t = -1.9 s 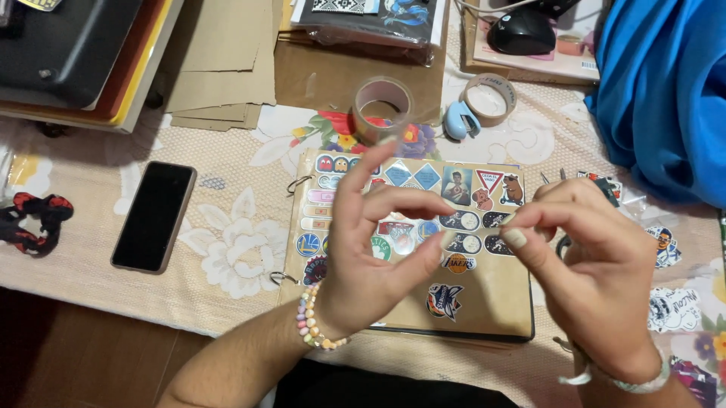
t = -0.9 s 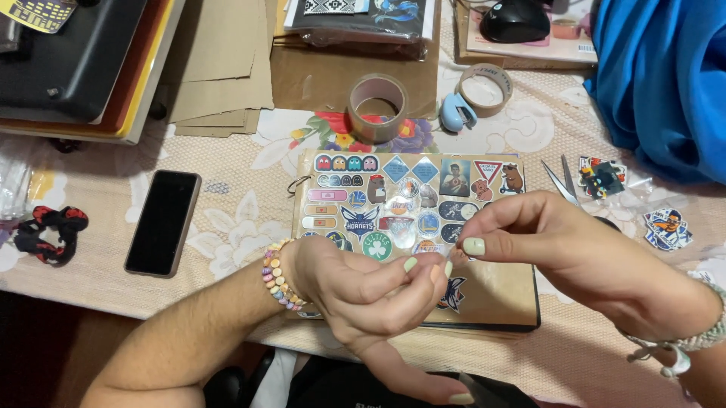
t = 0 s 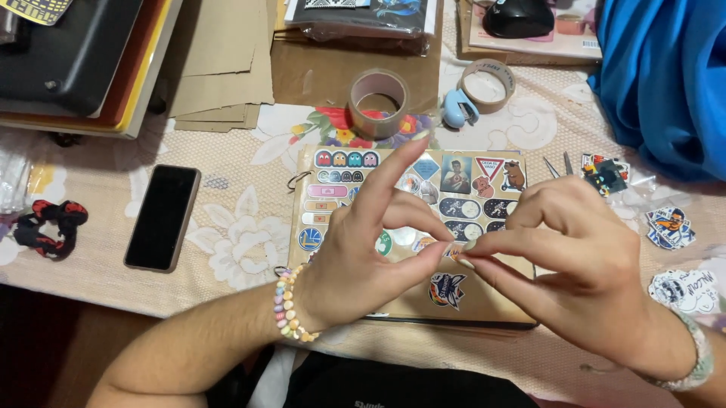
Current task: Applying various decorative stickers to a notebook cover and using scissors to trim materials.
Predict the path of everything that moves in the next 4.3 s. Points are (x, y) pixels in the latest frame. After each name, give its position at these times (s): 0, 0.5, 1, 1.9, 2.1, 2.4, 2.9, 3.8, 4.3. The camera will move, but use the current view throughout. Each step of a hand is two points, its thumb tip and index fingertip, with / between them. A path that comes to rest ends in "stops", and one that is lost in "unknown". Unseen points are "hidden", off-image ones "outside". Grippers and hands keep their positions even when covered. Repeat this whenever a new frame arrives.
black-handled scissors: (561, 170) (561, 170) (561, 170) (561, 170) (561, 170) (561, 170) (579, 204) (494, 272) (499, 268)
small strip of clear tape: (457, 250) (462, 263) (471, 258) (478, 219) (482, 219) (467, 213) (470, 218) (484, 228) (489, 223)
left hand: (448, 247)/(419, 140) (451, 269)/(445, 170) (457, 262)/(449, 164) (457, 224)/(452, 186) (462, 227)/(441, 143) (459, 216)/(422, 130) (460, 220)/(435, 142) (469, 235)/(436, 152) (472, 228)/(440, 153)
right hand: (472, 258)/(474, 246) (499, 255)/(487, 270) (488, 262)/(493, 251) (494, 218)/(493, 218) (500, 221)/(498, 220) (562, 200)/(575, 163) (589, 233)/(588, 206) (455, 301)/(479, 272) (459, 292)/(480, 268)

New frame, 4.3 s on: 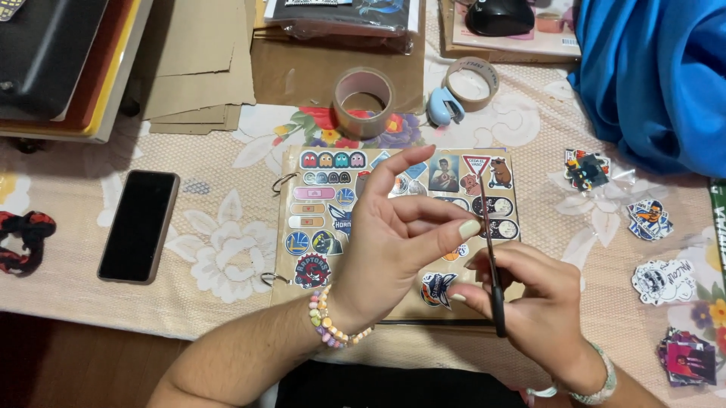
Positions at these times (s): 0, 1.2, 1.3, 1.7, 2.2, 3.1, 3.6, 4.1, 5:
black-handled scissors: (493, 270) (586, 237) (586, 210) (563, 210) (565, 174) stops
small strip of clear tape: (482, 224) (457, 235) (448, 237) (452, 236) (466, 252) (466, 256) (473, 243) (462, 242) (475, 250)
left hand: (466, 230)/(431, 154) (448, 240)/(431, 152) (439, 242)/(432, 158) (442, 244)/(448, 229) (450, 253)/(458, 248) (428, 244)/(458, 298) (450, 257)/(464, 246) (452, 229)/(452, 236) (463, 255)/(465, 247)
right hand: (453, 294)/(473, 269) (546, 275)/(564, 232) (565, 250)/(584, 205) (568, 234)/(570, 219) (475, 252)/(482, 242) (484, 251)/(475, 259) (483, 240)/(471, 235) (467, 249)/(483, 229) (556, 265)/(502, 264)

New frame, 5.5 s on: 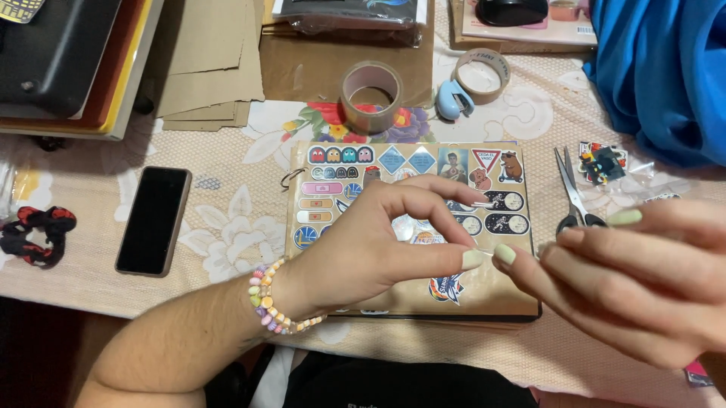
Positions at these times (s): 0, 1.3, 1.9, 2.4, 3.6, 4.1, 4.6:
black-handled scissors: (576, 203) (576, 203) (576, 203) (576, 203) (584, 202) (645, 254) (653, 260)
small strip of clear tape: (487, 254) (495, 240) (500, 239) (497, 223) (501, 211) (539, 258) (531, 264)
left hand: (467, 256)/(467, 250) (478, 237)/(479, 235) (487, 239)/(487, 239) (492, 237)/(494, 195) (489, 216)/(498, 207) (515, 282)/(519, 263) (505, 278)/(519, 268)
right hand: (570, 276)/(513, 258) (519, 250)/(517, 235) (515, 265)/(527, 243) (517, 226)/(517, 224) (581, 228)/(589, 187) (533, 282)/(601, 273) (542, 275)/(600, 274)

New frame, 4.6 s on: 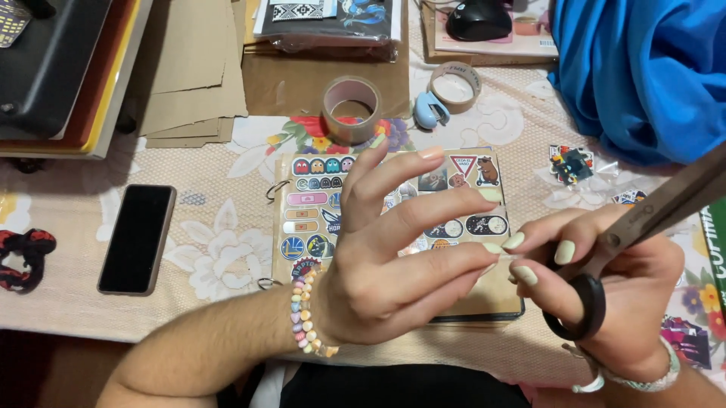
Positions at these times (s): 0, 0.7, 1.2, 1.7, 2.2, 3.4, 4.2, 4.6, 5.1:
black-handled scissors: (613, 244) (507, 286) (497, 273) (531, 300) (523, 303) (542, 211) stops
small strip of clear tape: (505, 254) (497, 231) (487, 224) (470, 216) (475, 238) hidden hidden hidden hidden
blue and white Hornets logo stickers: (430, 285) (430, 285) (430, 285) (430, 285) (430, 285) (436, 284) (447, 304) (448, 320) (456, 329)
left hand: (479, 266)/(491, 256) (477, 239)/(487, 227) (471, 231)/(477, 223) (449, 226)/(425, 99) (463, 247)/(446, 111) (362, 293)/(377, 208) (379, 278)/(336, 195) (394, 338)/(440, 260) outside/(467, 281)
right hand: (518, 265)/(569, 261) (461, 315)/(485, 282) (452, 300)/(480, 278) (613, 366)/(537, 356) (607, 355)/(533, 357) (437, 293)/(447, 276) (482, 330)/(465, 316) (482, 349)/(472, 332) (496, 343)/(476, 326)

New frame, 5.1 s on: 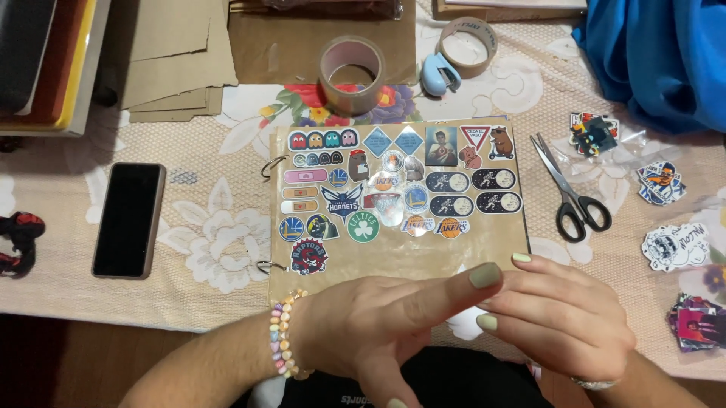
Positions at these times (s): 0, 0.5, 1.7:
blue and white Hornets logo stickers: (466, 322) (466, 290) (520, 268)
black and yellow sticker: hidden (456, 305) (430, 249)
left hand: outside/(482, 276) (432, 281)/(380, 198) (398, 245)/(312, 130)
right hand: (510, 338)/(488, 319) (506, 310)/(486, 303) (529, 272)/(525, 253)

